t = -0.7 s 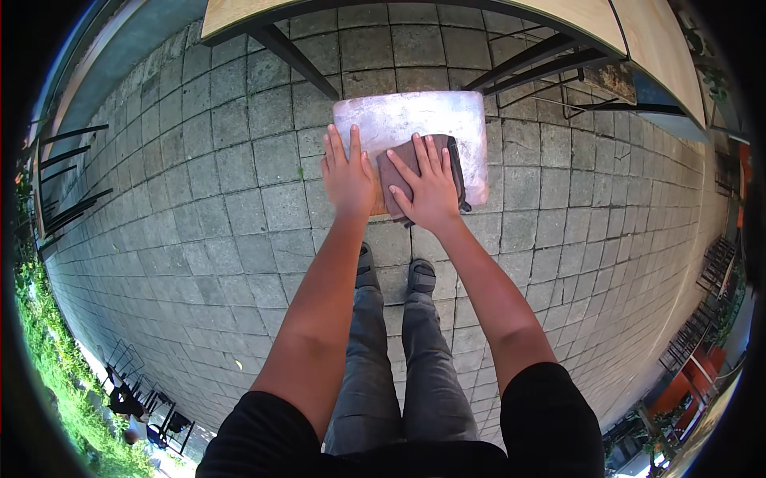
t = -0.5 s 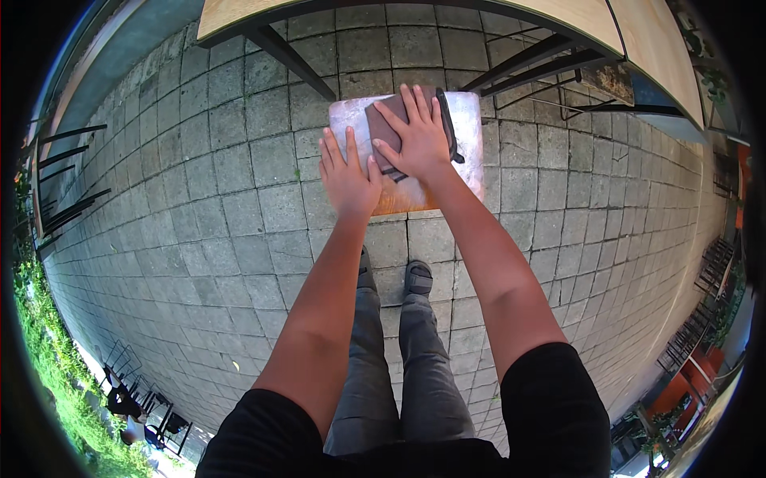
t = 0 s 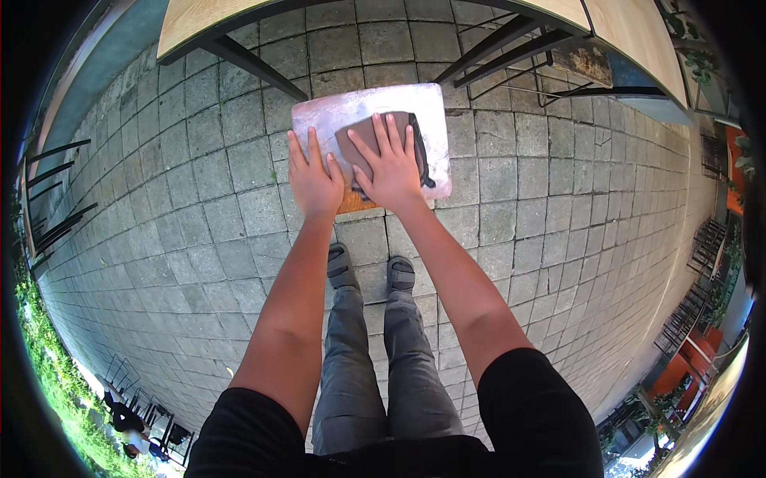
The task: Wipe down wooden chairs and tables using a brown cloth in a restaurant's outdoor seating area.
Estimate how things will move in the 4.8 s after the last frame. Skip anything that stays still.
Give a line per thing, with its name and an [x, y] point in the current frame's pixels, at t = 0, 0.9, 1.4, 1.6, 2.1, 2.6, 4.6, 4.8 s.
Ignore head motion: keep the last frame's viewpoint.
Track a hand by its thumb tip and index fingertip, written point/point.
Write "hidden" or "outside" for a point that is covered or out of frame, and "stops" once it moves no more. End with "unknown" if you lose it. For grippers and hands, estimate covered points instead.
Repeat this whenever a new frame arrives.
brown cloth: [381, 152] [394, 118] [423, 182] [426, 140] [424, 106] [322, 118] [384, 106] [415, 103]
left hand: [328, 154]/[310, 127] [326, 154]/[311, 126] [326, 156]/[311, 128] [332, 156]/[315, 126] [335, 158]/[315, 129] [300, 162]/[288, 157] [316, 168]/[300, 161] [316, 168]/[300, 160]
right hand: [354, 170]/[350, 130] [356, 132]/[363, 84] [406, 191]/[411, 153] [405, 140]/[412, 103] [393, 91]/[407, 73] [288, 126]/[291, 93] [353, 116]/[359, 87] [389, 107]/[395, 85]

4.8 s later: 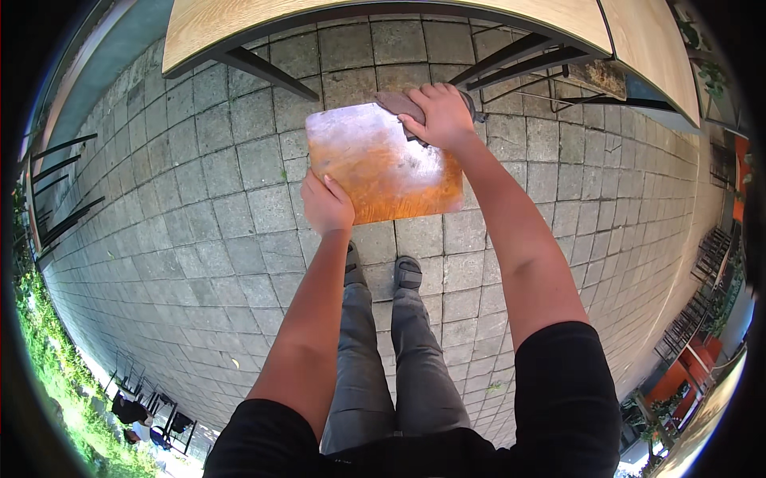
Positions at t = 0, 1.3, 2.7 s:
brown cloth: [427, 114] [322, 303] outside
left hand: [328, 175]/[312, 167] [293, 269]/[299, 264] [305, 119]/[316, 97]
right hand: [402, 117]/[408, 94] [328, 315]/[329, 277] outside

